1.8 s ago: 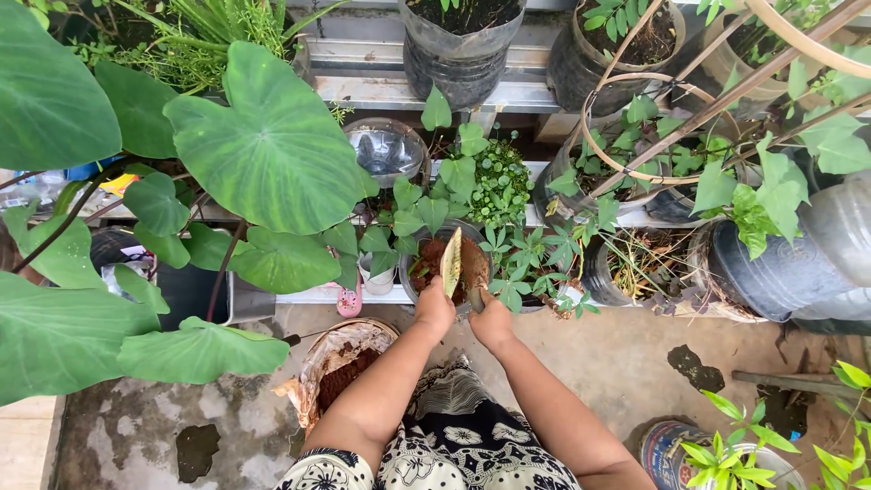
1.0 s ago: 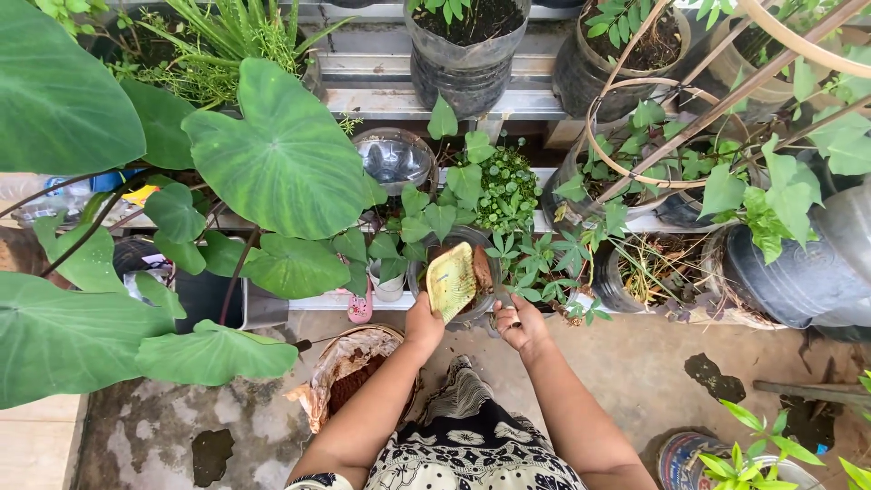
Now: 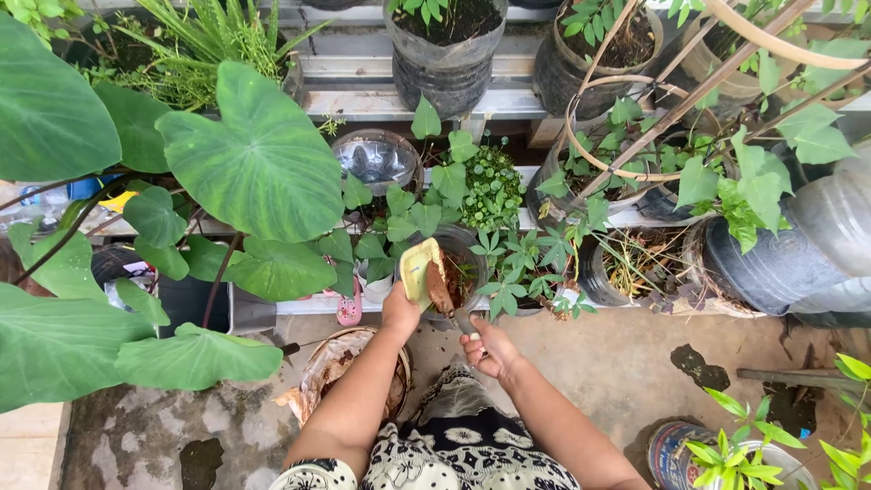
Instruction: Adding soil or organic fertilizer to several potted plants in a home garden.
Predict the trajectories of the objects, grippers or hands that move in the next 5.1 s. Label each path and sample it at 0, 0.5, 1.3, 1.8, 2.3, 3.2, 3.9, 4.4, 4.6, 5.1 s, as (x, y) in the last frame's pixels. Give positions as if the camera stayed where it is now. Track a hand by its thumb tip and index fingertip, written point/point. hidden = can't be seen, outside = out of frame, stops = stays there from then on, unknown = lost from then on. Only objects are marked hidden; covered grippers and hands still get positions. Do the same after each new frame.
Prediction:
small yellow-green plastic tray: (419, 269) (416, 276) (421, 277) (394, 302) (345, 365) (302, 444) (311, 422) (307, 412) (314, 412) (316, 401)
soil-covered garden trowel: (440, 290) (466, 278) (475, 287) (472, 290) (469, 316) (394, 371) (374, 347) (378, 353) (376, 345) (383, 363)
left hand: (419, 304)/(410, 293) (401, 303)/(400, 287) (395, 306)/(400, 299) (370, 326)/(376, 316) (322, 394)/(329, 381) (286, 476)/(286, 459) (303, 458)/(297, 449) (302, 446)/(288, 432) (306, 447)/(296, 434) (310, 437)/(299, 424)
right hand: (473, 317)/(465, 325) (480, 334)/(487, 308) (483, 327)/(490, 302) (494, 339)/(496, 316) (480, 350)/(483, 337) (405, 406)/(412, 395) (379, 356)/(375, 349) (390, 366)/(393, 364) (388, 366)/(382, 359) (402, 381)/(397, 372)

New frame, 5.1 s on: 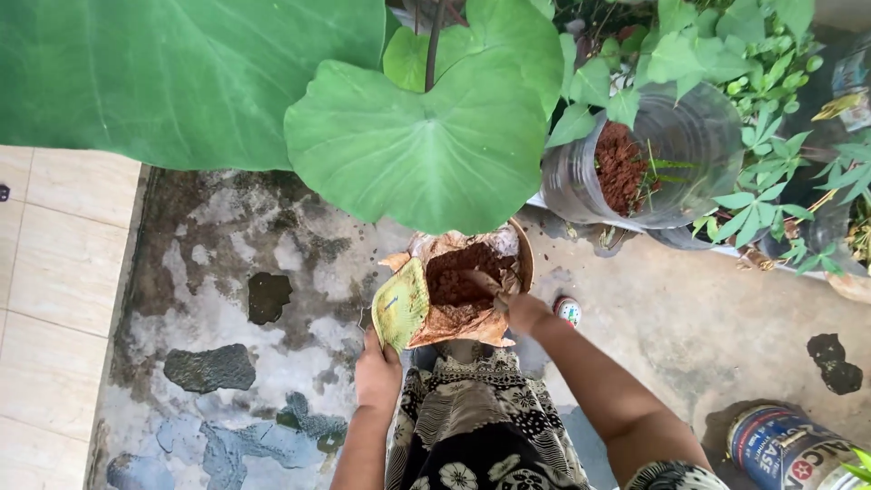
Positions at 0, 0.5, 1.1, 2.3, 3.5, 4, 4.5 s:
small yellow-green plastic tray: (400, 305) (405, 300) (400, 297) (365, 315) (550, 291) (638, 229) (785, 255)
soil-covered garden trowel: (486, 283) (471, 280) (458, 292) (480, 312) (829, 239) (766, 204) (757, 221)
left hand: (386, 347)/(374, 326) (395, 338)/(378, 311) (391, 333)/(374, 305) (346, 345)/(332, 318) (498, 327)/(500, 293) (607, 268)/(594, 230) (729, 319)/(754, 258)
right hand: (508, 314)/(499, 299) (483, 301)/(482, 289) (461, 303)/(468, 312) (523, 347)/(515, 332) (796, 324)/(834, 288) (751, 279)/(772, 242) (738, 269)/(744, 240)

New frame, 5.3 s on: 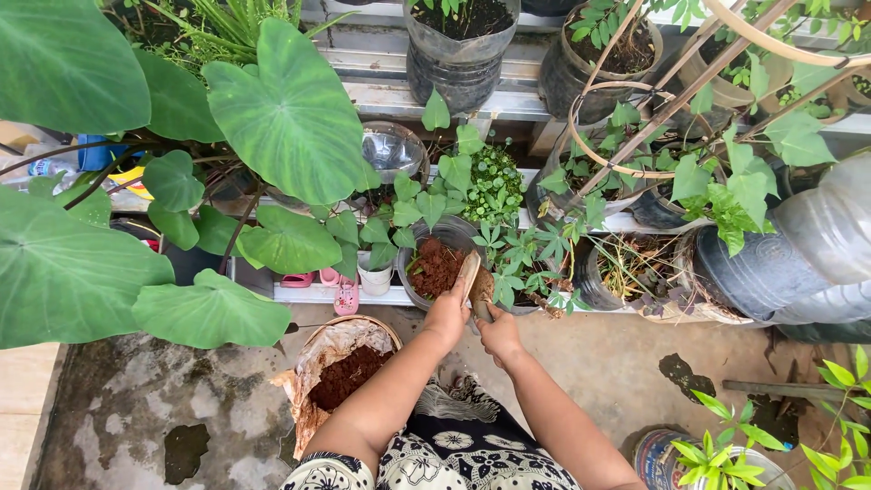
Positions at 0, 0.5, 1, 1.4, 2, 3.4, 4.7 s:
small yellow-green plastic tray: (467, 276) (470, 270) (425, 275) (411, 279) (422, 281) (398, 289) (277, 429)
soil-covered garden trowel: (482, 287) (483, 286) (478, 280) (479, 257) (467, 261) (490, 288) (394, 394)
left hand: (463, 306)/(461, 274) (466, 292)/(468, 272) (419, 300)/(410, 283) (388, 311)/(380, 288) (394, 314)/(393, 289) (381, 322)/(372, 303) (261, 457)/(242, 441)
right hand: (477, 320)/(484, 300) (476, 326)/(484, 307) (499, 315)/(492, 308) (498, 304)/(500, 285) (481, 302)/(483, 280) (498, 325)/(507, 306) (404, 442)/(416, 414)

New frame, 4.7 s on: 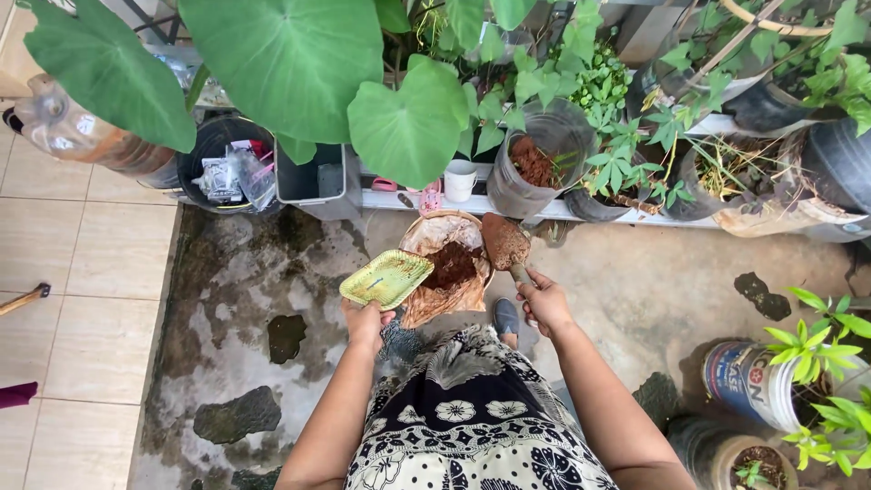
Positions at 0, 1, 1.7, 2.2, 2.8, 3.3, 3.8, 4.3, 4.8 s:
small yellow-green plastic tray: (386, 279) (385, 306) (394, 294) (390, 294) (393, 280) (418, 241) (422, 239) (431, 241) (435, 243)
soil-covered garden trowel: (505, 244) (474, 265) (465, 261) (455, 262) (465, 249) (462, 251) (461, 239) (462, 252) (453, 258)
left hand: (375, 299)/(354, 288) (379, 328)/(360, 326) (390, 318)/(374, 316) (387, 317)/(373, 313) (387, 306)/(375, 296) (403, 264)/(405, 239) (404, 258)/(408, 235) (410, 248)/(421, 232) (412, 245)/(422, 229)
right hand: (518, 284)/(524, 266) (491, 281)/(485, 276) (484, 272)/(482, 272) (477, 273)/(468, 270) (493, 255)/(475, 252) (500, 265)/(480, 259) (495, 261)/(479, 250) (500, 264)/(479, 261) (479, 266)/(474, 267)

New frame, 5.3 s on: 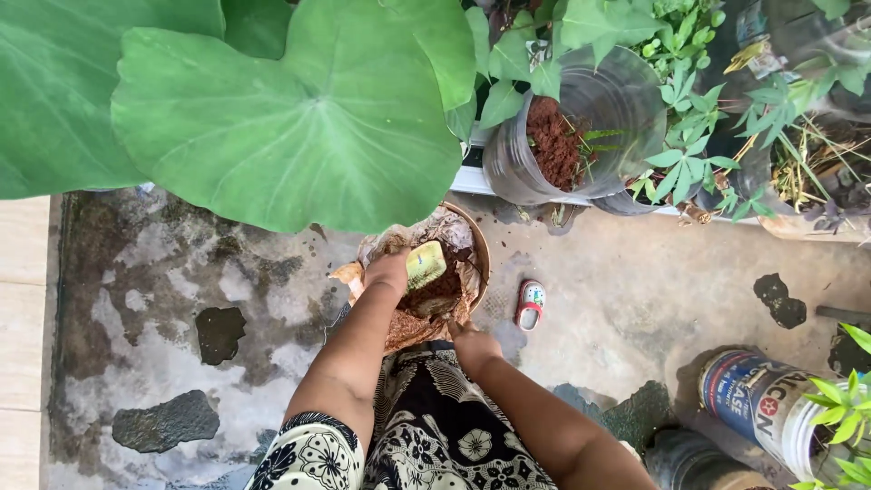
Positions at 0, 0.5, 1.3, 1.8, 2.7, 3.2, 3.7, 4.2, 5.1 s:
small yellow-green plastic tray: (425, 264) (404, 259) (471, 251) (592, 177) (607, 163) (585, 135) (585, 157) (618, 168) (623, 156)
soil-covered garden trowel: (438, 308) (459, 303) (613, 327) (708, 210) (643, 166) (617, 183) (714, 175) (693, 180) (708, 157)
left hand: (400, 253)/(404, 244) (365, 270)/(371, 251) (416, 285)/(418, 256) (563, 224)/(550, 192) (578, 214)/(572, 184) (580, 197)/(569, 172) (570, 192)/(550, 163) (591, 205)/(567, 170) (576, 209)/(568, 176)
right hand: (466, 349)/(455, 325) (502, 355)/(481, 325) (671, 443)/(648, 397) (703, 302)/(716, 260) (669, 217)/(656, 232) (656, 235)/(637, 238) (709, 289)/(731, 232) (684, 272)/(691, 221) (696, 235)/(710, 187)

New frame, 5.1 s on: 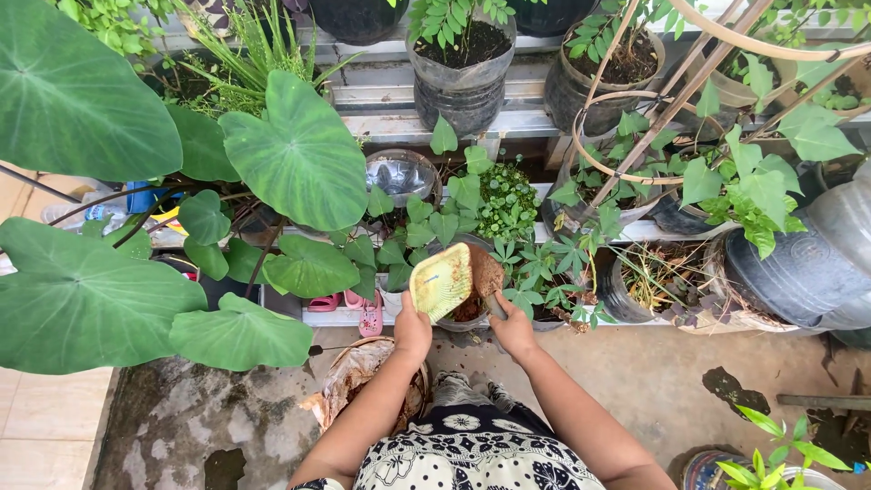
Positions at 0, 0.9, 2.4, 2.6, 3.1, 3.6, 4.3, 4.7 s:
small yellow-green plastic tray: (441, 282) (417, 309) (324, 420) (315, 426) (310, 442) (318, 447) (341, 412) (336, 408)
soil-covered garden trowel: (486, 275) (470, 297) (431, 401) (422, 414) (406, 395) (386, 395) (370, 368) (401, 394)
left hand: (422, 314)/(415, 297) (404, 326)/(393, 313) (307, 445)/(306, 431) (299, 454)/(294, 442) (299, 470)/(291, 457) (312, 473)/(307, 463) (336, 437)/(326, 424) (334, 432)/(324, 424)
right hand: (490, 317)/(497, 290) (491, 350)/(488, 325) (436, 455)/(438, 452) (427, 466)/(430, 468) (414, 439)/(426, 421) (391, 415)/(401, 414) (381, 389)/(386, 381) (413, 406)/(420, 397)

